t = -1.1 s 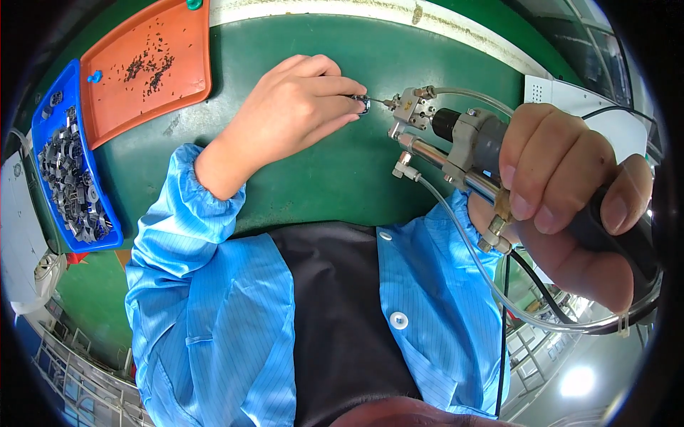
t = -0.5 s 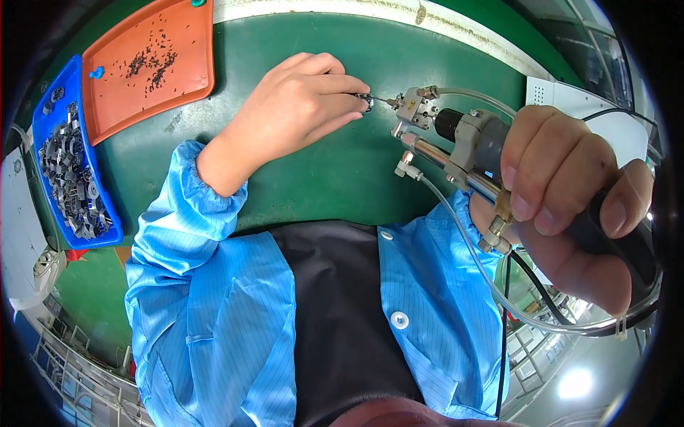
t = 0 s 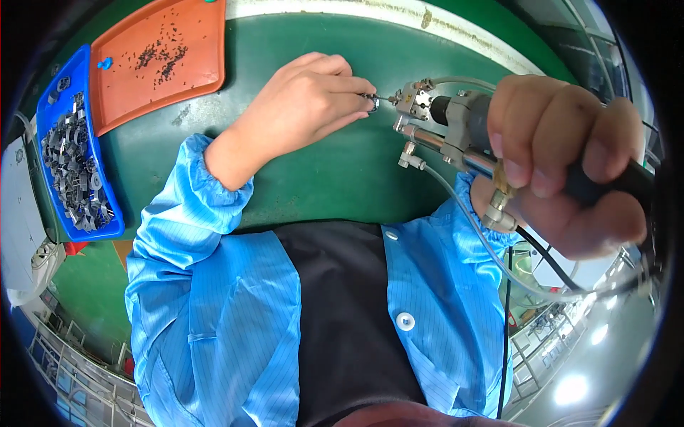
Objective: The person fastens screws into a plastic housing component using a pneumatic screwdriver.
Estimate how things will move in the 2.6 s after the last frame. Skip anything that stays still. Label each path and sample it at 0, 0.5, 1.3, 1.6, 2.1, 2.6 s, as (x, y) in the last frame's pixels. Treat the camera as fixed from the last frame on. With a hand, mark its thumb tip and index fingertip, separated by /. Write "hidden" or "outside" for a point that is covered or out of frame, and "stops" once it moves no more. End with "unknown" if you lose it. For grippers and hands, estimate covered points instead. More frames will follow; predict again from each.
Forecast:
pneumatic screwdriver: (494, 128) (532, 185) (507, 174) (546, 194) (545, 171) (521, 167)
left hand: (360, 112)/(362, 102) (359, 116)/(366, 106) (358, 118)/(359, 107) (299, 78)/(301, 71) (264, 91)/(260, 77) (355, 115)/(361, 105)
right hand: (608, 296)/(582, 188) (586, 396)/(631, 312) (580, 343)/(612, 276) (598, 361)/(622, 288) (599, 349)/(645, 259) (586, 354)/(616, 264)

